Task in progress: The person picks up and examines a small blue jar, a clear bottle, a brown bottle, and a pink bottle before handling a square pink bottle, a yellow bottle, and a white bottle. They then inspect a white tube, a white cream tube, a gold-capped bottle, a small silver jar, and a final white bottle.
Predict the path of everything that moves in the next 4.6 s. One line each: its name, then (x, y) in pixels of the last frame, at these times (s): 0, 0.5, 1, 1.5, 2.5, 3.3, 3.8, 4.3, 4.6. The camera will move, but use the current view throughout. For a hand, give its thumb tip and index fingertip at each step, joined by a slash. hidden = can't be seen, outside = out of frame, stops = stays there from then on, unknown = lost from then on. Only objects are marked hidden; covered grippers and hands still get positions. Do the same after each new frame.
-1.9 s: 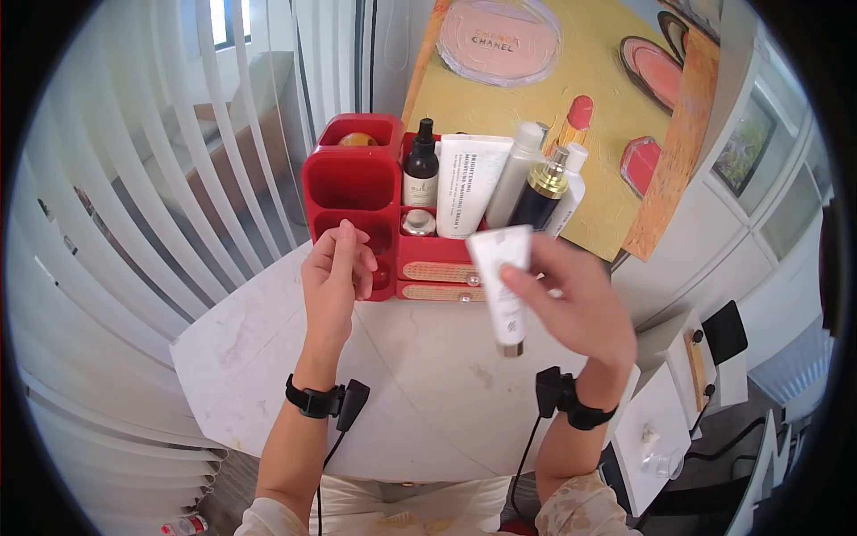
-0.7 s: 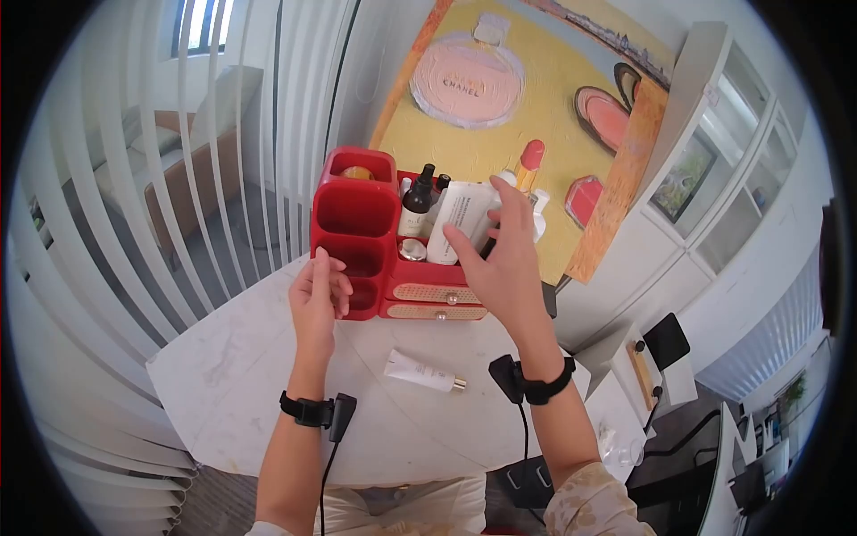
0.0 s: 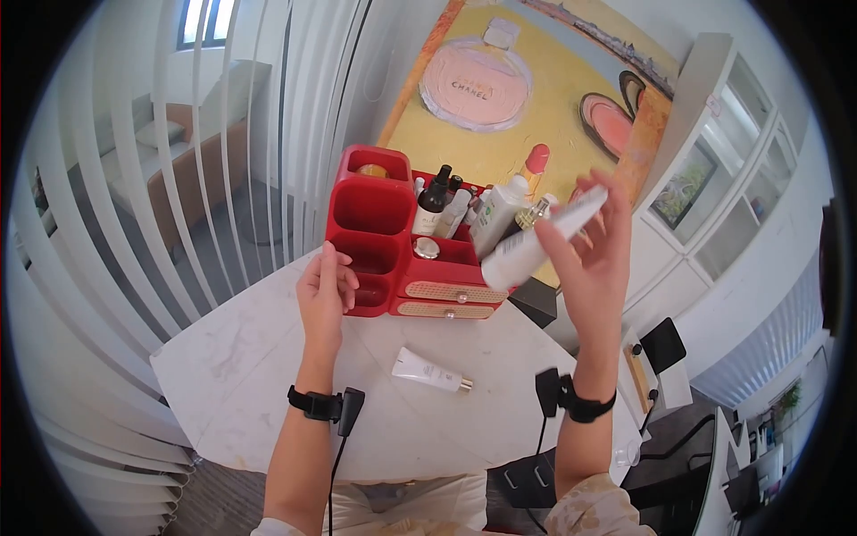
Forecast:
large white cream tube: (542, 240) (500, 339) (487, 349) stops
small clear bottle: (453, 214) (453, 214) (453, 214) (452, 214) (448, 349) stops
dark blue bottle with gold cap: (524, 222) (524, 222) (524, 222) (524, 222) (524, 222) (518, 236) (557, 204) (504, 302) (477, 320)
right hand: (539, 226)/(587, 177) (486, 351)/(511, 320) (514, 316)/(537, 284) (455, 207)/(458, 189) (453, 337)/(466, 329) (533, 212)/(542, 207) (586, 173)/(591, 178) (516, 275)/(525, 264) (484, 307)/(492, 301)

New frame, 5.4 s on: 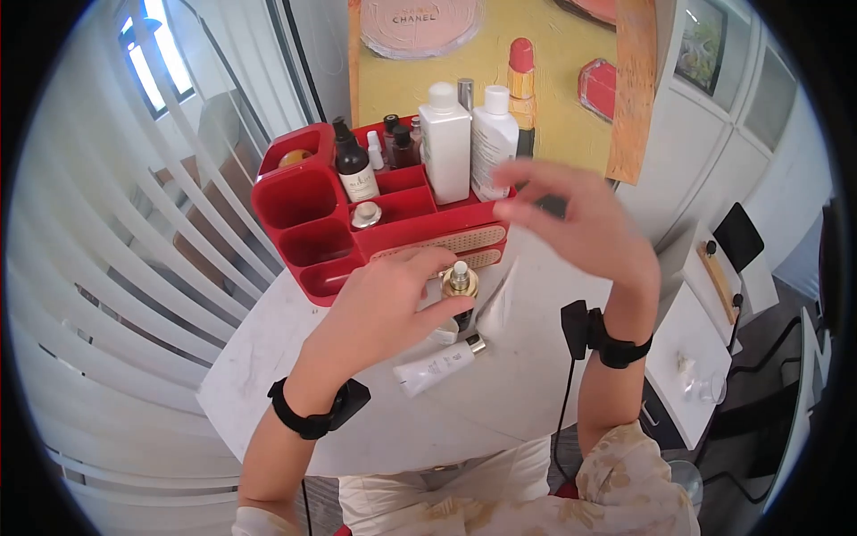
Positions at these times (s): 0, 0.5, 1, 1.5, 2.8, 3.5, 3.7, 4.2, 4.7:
small clear bottle: (443, 332) (443, 332) (443, 332) (443, 332) (443, 332) (455, 186) (469, 170) (469, 177) (481, 166)
dark blue bottle with gold cap: (459, 293) (469, 293) (442, 183) (395, 141) (397, 133) stops
left hand: (464, 300)/(449, 266) (477, 287)/(462, 268) (423, 149)/(398, 144) (396, 95)/(364, 95) (466, 270)/(453, 228) (460, 199)/(447, 161) (479, 164)/(465, 140) (488, 169)/(466, 149) (493, 181)/(467, 138)
right hand: (506, 209)/(501, 173) (582, 152)/(571, 107) (618, 147)/(605, 103) unknown

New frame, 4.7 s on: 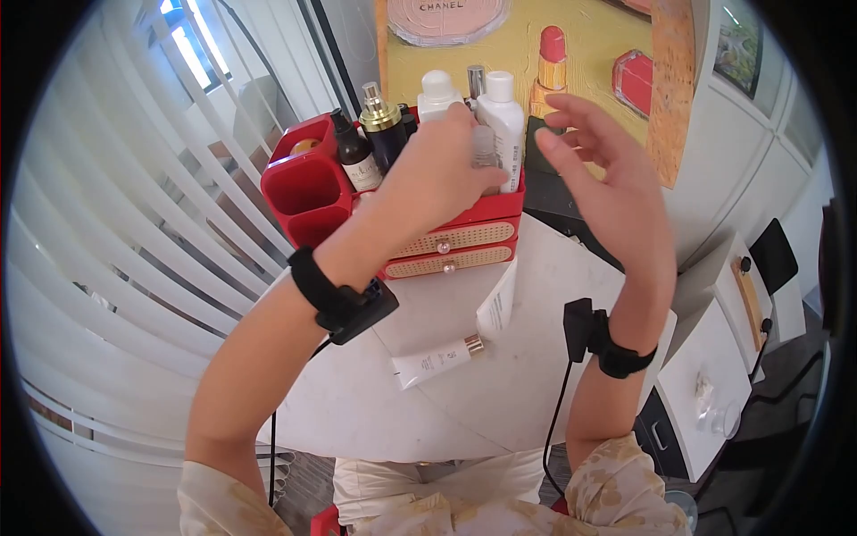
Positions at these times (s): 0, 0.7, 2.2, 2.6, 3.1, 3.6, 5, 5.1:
small white tube with gold cap: (435, 360) (435, 360) (414, 164) (449, 157) stops
large white cream tube: (497, 301) (497, 301) (497, 301) (497, 301) (497, 301) (499, 302) (399, 154) (398, 154)
left hand: (493, 175)/(469, 128) (487, 176)/(467, 131) (398, 151)/(380, 169) (458, 141)/(428, 150) (453, 149)/(429, 146) (503, 299)/(489, 283) (382, 139)/(369, 126) (377, 139)/(360, 125)
right hand: (545, 138)/(554, 107) (542, 138)/(554, 104) (580, 134)/(583, 92) (597, 130)/(602, 92) (593, 130)/(598, 92) (591, 131)/(595, 90) (568, 133)/(576, 91) (569, 133)/(577, 90)

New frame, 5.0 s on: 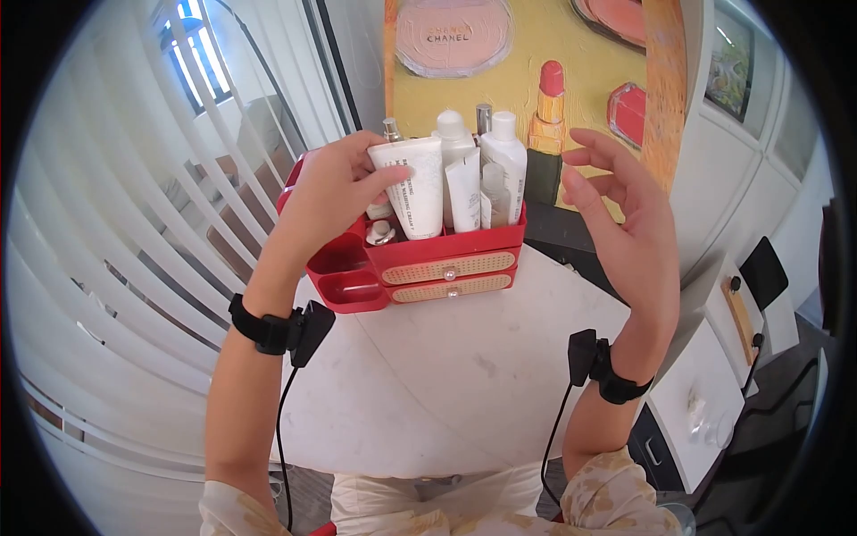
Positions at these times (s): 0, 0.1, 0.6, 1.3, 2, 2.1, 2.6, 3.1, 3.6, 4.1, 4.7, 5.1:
white bottle with printed label: (505, 163) (505, 163) (505, 163) (505, 163) (505, 163) (505, 163) (505, 163) (505, 163) (505, 163) (497, 166) (513, 122) (547, 259)
left hand: (402, 172)/(388, 159) (397, 172)/(380, 157) (241, 253)/(262, 245) (291, 256)/(319, 246) (284, 269)/(321, 261) (285, 268)/(322, 260) (286, 268)/(322, 261) (289, 266)/(321, 260) (278, 267)/(315, 264) (266, 274)/(301, 281) (263, 277)/(302, 282) (270, 281)/(306, 282)
right hand: (570, 176)/(577, 137) (570, 176)/(578, 136) (569, 182)/(549, 176) (522, 239)/(506, 229) (528, 237)/(507, 231) (529, 237)/(507, 231) (528, 238)/(508, 230) (528, 240)/(508, 231) (533, 235)/(514, 228) (511, 146)/(517, 130) (529, 78)/(545, 70) (542, 243)/(560, 214)

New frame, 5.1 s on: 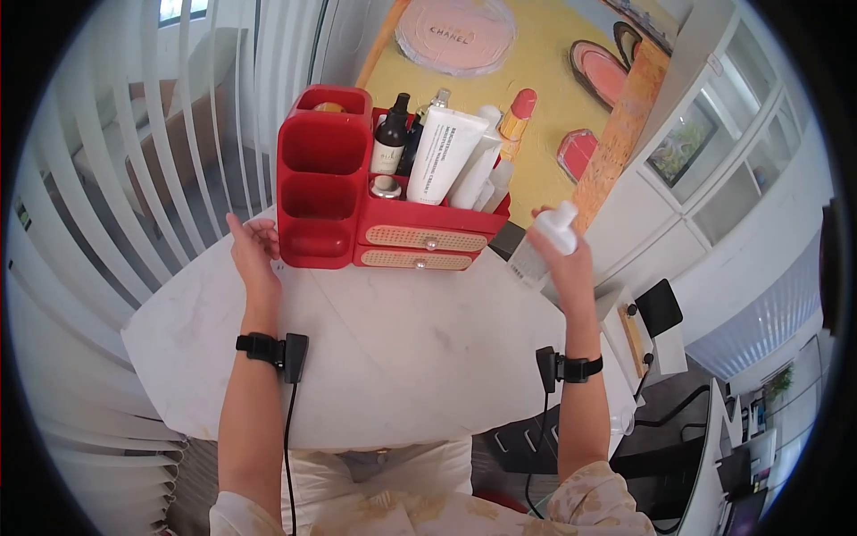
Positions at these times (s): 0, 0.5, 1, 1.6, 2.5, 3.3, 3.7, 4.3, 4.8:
small white tube with gold cap: (475, 176) (475, 176) (475, 176) (475, 176) (475, 176) (476, 171) (526, 175) (558, 295) (577, 266)
small clear bottle: (494, 186) (494, 186) (494, 186) (543, 198) (521, 304) (500, 312) stops
white bottle with printed label: (544, 244) (496, 272) (486, 275) stops
left hand: (230, 214)/(270, 224) (228, 216)/(270, 225) (231, 211)/(263, 244) (234, 212)/(266, 243) stops
right hand: (532, 232)/(543, 215) (495, 258)/(507, 247) (506, 206)/(529, 182) (565, 189)/(570, 169) (511, 301)/(522, 288) (464, 189)/(489, 165) (513, 170)/(530, 154) (553, 291)/(558, 281) (572, 259)/(582, 249)

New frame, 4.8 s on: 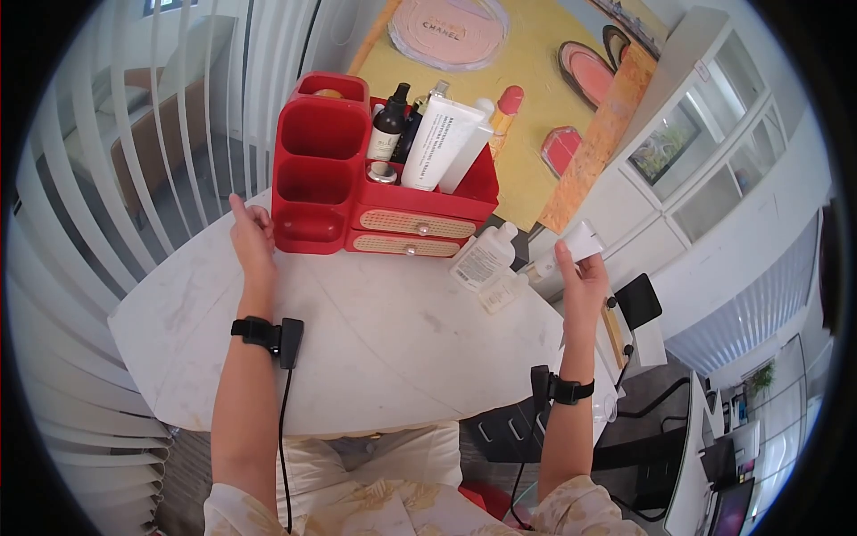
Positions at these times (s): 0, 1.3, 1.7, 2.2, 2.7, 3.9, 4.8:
small white tube with gold cap: (565, 252) (532, 304) (526, 299) (526, 300) (520, 304) stops
large white cream tube: (437, 141) (437, 141) (437, 141) (437, 141) (437, 141) (535, 163) (538, 318)
right hand: (560, 246)/(569, 237) (528, 304)/(532, 300) (513, 302)/(522, 291) (499, 298)/(512, 292) (562, 272)/(587, 260) (494, 164)/(519, 153) (534, 321)/(537, 317)

